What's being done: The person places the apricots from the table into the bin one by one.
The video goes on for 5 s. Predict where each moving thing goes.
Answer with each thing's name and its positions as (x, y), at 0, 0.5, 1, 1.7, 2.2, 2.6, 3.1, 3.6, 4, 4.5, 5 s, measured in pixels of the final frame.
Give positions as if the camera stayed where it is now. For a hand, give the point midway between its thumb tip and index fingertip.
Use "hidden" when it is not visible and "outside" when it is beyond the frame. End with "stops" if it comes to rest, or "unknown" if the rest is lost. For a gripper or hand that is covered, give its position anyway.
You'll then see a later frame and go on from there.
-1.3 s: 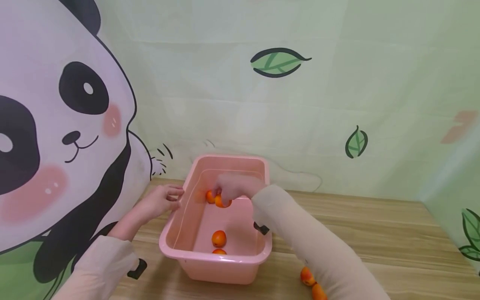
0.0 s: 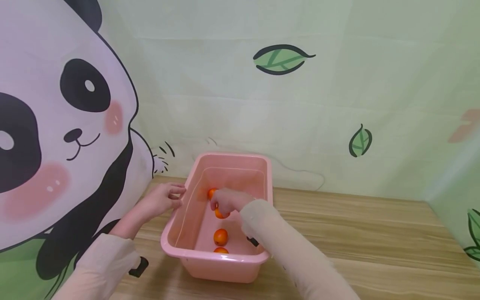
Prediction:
right hand: (215, 209) (216, 207) (220, 202) (248, 202) (271, 212) (283, 224) (294, 245) (298, 256) (299, 264) (299, 269) (297, 269)

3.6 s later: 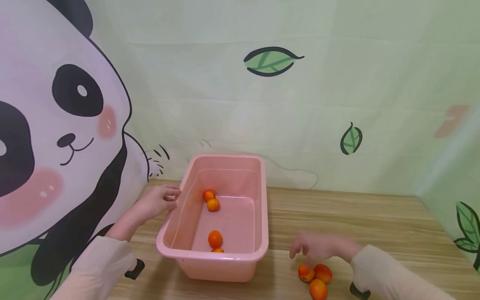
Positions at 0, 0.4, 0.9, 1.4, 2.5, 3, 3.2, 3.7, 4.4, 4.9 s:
orange-red apricot: (306, 272) (306, 272) (305, 272) (303, 272) (295, 237) (290, 220) (286, 213) (272, 200) (243, 197) (226, 196)
right hand: (293, 254) (294, 262) (294, 266) (292, 267) (286, 233) (279, 218) (275, 212) (262, 199) (235, 197) (219, 197)

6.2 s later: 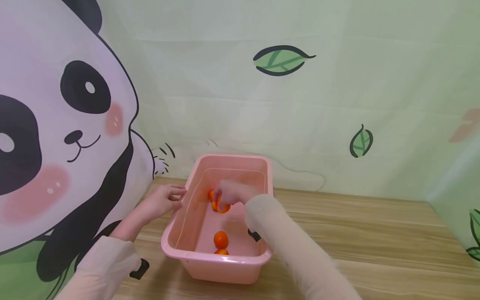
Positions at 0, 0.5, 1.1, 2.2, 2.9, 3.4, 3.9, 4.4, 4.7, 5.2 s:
orange-red apricot: (223, 205) (224, 210) (220, 214) stops
right hand: (216, 202) (217, 207) (212, 205) (256, 216) (291, 233) (306, 251) (316, 261) (318, 269) stops

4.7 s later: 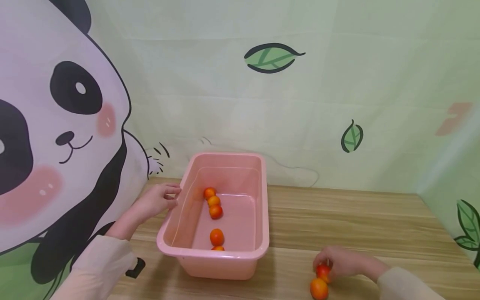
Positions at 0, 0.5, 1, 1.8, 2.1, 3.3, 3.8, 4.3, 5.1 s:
red-blushed apricot: (324, 272) (324, 271) (318, 256) (301, 220) (291, 205) (249, 194) (233, 194) (217, 197) (211, 205)
right hand: (313, 265) (313, 263) (307, 248) (291, 215) (282, 203) (242, 193) (228, 196) (216, 195) (205, 202)

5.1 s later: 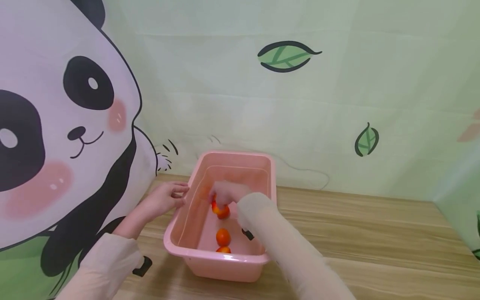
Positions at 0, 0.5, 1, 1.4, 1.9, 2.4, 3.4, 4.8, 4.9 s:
red-blushed apricot: (219, 206) (222, 213) (223, 223) stops

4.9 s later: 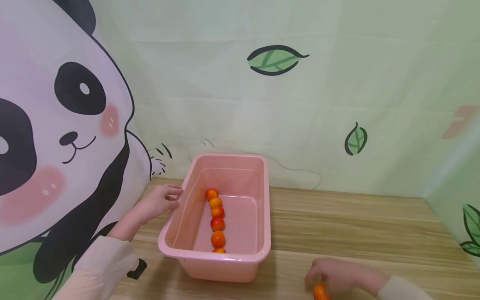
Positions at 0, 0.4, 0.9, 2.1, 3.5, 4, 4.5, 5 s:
orange apricot: (322, 292) (320, 294) hidden (297, 218) (234, 207) (214, 220) (209, 235) (211, 245)
right hand: (308, 279) (307, 295) unknown

